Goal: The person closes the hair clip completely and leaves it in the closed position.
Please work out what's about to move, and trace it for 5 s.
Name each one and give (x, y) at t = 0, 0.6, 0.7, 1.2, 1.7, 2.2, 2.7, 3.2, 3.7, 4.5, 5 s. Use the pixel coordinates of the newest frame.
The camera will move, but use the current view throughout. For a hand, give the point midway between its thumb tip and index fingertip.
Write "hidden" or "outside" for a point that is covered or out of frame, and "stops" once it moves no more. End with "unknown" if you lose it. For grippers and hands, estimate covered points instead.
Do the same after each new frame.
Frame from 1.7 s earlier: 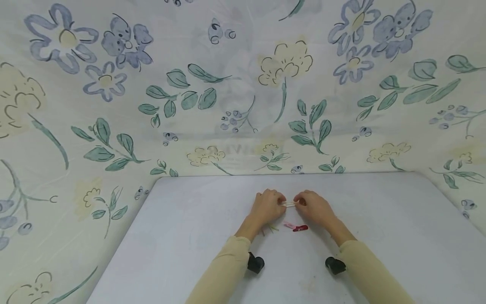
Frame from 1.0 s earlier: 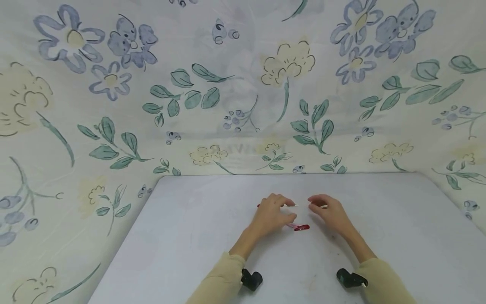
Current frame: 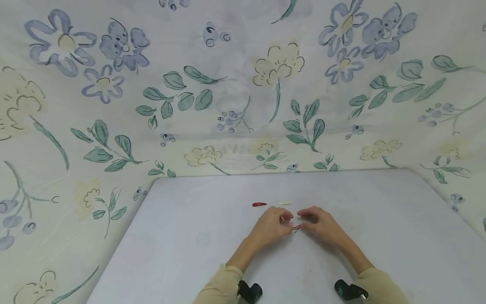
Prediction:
red snap hair clip: (298, 227) (295, 225) (295, 225) (295, 227) (296, 225) (292, 214) (280, 204) (271, 199) stops
left hand: (278, 222) (280, 226) (280, 227) (280, 228) (280, 224) (275, 214) (265, 203) (255, 199) stops
right hand: (287, 218) (285, 224) (286, 224) (286, 226) (287, 224) (283, 214) (271, 204) (262, 199) stops

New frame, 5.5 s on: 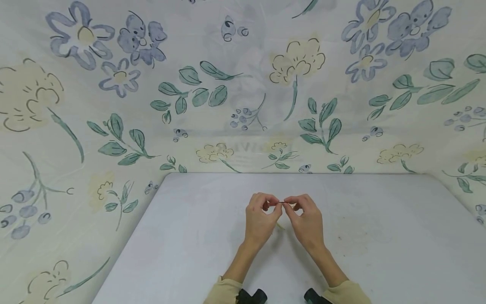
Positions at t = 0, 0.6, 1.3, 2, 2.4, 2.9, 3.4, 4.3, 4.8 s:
red snap hair clip: (283, 202) (282, 203) (281, 203) (278, 204) (280, 204) (278, 203) (275, 195) (270, 205) (270, 209)
left hand: (267, 203) (266, 203) (267, 204) (264, 204) (265, 204) (263, 203) (259, 196) (254, 206) (254, 209)
right hand: (272, 202) (273, 203) (274, 203) (270, 204) (272, 201) (270, 202) (266, 196) (262, 206) (261, 210)

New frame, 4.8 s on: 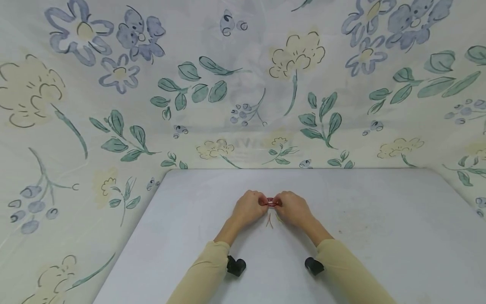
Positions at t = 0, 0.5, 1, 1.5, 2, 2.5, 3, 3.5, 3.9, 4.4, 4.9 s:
left hand: (255, 205) (254, 205) (253, 206) (254, 204) (264, 203) (274, 206) (279, 213) (279, 215) (279, 216) (279, 216) (277, 211)
right hand: (262, 205) (262, 206) (263, 206) (270, 201) (280, 201) (286, 209) (285, 219) (286, 222) (287, 220) (288, 218) (288, 214)

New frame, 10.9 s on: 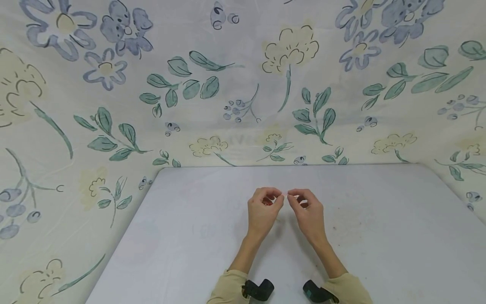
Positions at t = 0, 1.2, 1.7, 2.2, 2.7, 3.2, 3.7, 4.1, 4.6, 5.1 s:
pink snap hair clip: (286, 195) (291, 195) (296, 190) (295, 196) (295, 201) stops
left hand: (269, 194) (274, 194) (277, 189) (277, 194) (278, 200) (277, 200) (276, 200) (274, 198) (262, 193) (252, 203)
right hand: (276, 194) (280, 195) (284, 191) (284, 195) (285, 201) (285, 201) (285, 201) (285, 200) (273, 198) (262, 207)

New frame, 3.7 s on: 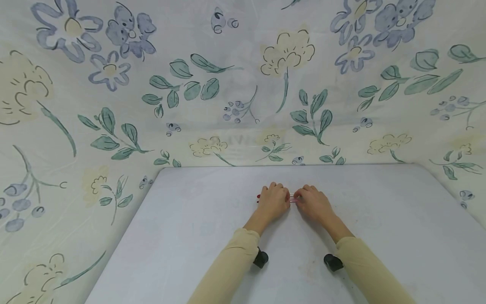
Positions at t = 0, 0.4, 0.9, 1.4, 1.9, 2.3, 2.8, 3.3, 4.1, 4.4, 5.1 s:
pale yellow snap hair clip: (273, 216) (273, 216) (273, 216) (273, 216) (273, 216) (272, 216) (272, 216) (272, 216) (273, 209) (273, 201) (275, 191)
left hand: (275, 199) (272, 198) (261, 192) (251, 201) (256, 211) (255, 212) (254, 214) (254, 213) (255, 206) (256, 200) (258, 193)
right hand: (283, 200) (283, 199) (271, 197) (260, 206) (261, 215) (261, 217) (262, 216) (261, 217) (263, 209) (263, 202) (264, 192)

